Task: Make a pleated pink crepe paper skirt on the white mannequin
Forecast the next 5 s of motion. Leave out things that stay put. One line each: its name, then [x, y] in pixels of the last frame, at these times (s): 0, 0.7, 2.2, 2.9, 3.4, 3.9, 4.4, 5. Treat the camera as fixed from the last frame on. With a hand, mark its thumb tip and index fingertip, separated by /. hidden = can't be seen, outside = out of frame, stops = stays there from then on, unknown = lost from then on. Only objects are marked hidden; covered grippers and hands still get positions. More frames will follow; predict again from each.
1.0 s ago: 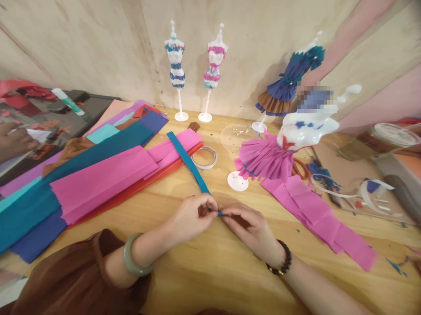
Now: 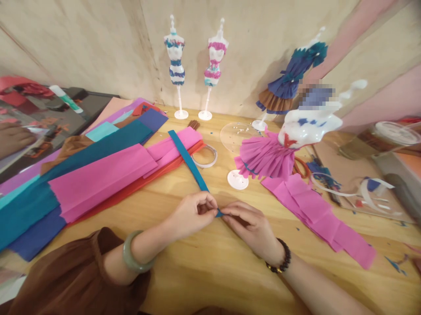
left hand: [216, 214]/[214, 213] [213, 214]/[216, 214] [216, 215]/[217, 220] [215, 215]/[218, 221] [213, 215]/[218, 218] [215, 215]/[217, 216] [215, 214]/[220, 214] [214, 214]/[221, 215]

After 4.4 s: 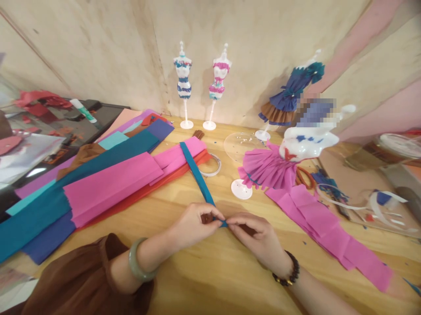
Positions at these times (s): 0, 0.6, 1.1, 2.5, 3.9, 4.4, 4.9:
right hand: [231, 224]/[226, 226] [232, 226]/[226, 226] [231, 227]/[225, 229] [231, 226]/[224, 218] [231, 225]/[224, 222] stops

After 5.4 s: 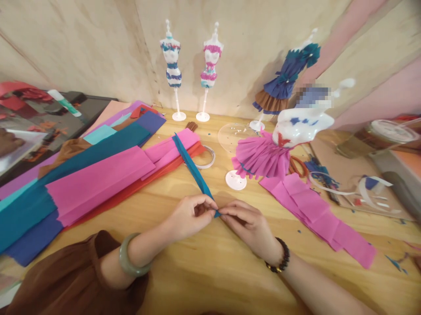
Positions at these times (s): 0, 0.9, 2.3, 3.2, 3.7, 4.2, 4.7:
narrow teal crepe paper strip: [198, 176] [199, 176] [201, 179] [205, 179] stops

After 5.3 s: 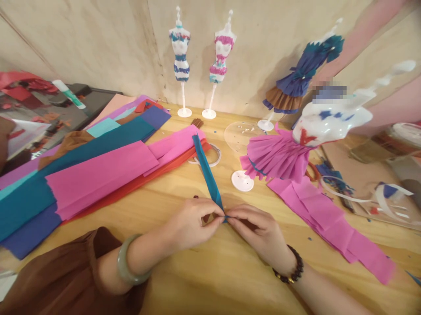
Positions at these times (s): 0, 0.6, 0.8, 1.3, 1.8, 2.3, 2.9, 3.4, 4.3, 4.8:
left hand: [221, 218]/[224, 223] [221, 217]/[222, 220] [222, 215]/[225, 210] [222, 214]/[225, 203] [224, 214]/[224, 209] [223, 217]/[225, 215] [223, 218]/[224, 214] [220, 216]/[222, 218] [222, 216]/[224, 215] [223, 217]/[227, 209]

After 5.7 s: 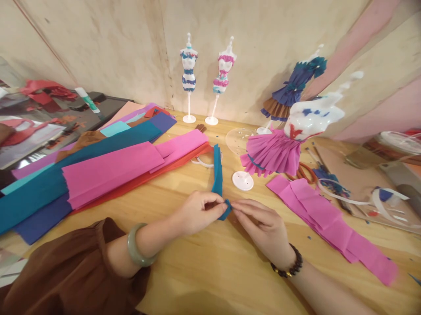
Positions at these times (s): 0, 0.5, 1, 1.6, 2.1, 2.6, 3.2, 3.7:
narrow teal crepe paper strip: [218, 182] [221, 184] [221, 185] [225, 184] stops
left hand: [227, 207]/[222, 216] [225, 207]/[221, 216] [229, 207]/[225, 216] [228, 209]/[238, 207] [228, 211]/[239, 206] [229, 213]/[239, 207] [227, 213]/[239, 208] [224, 210]/[233, 201]
right hand: [237, 211]/[227, 208] [238, 213]/[226, 210] [237, 216]/[226, 212] [234, 215]/[231, 212] [237, 213]/[234, 211] [237, 214]/[236, 215] [239, 214]/[237, 213] [234, 215]/[233, 209]

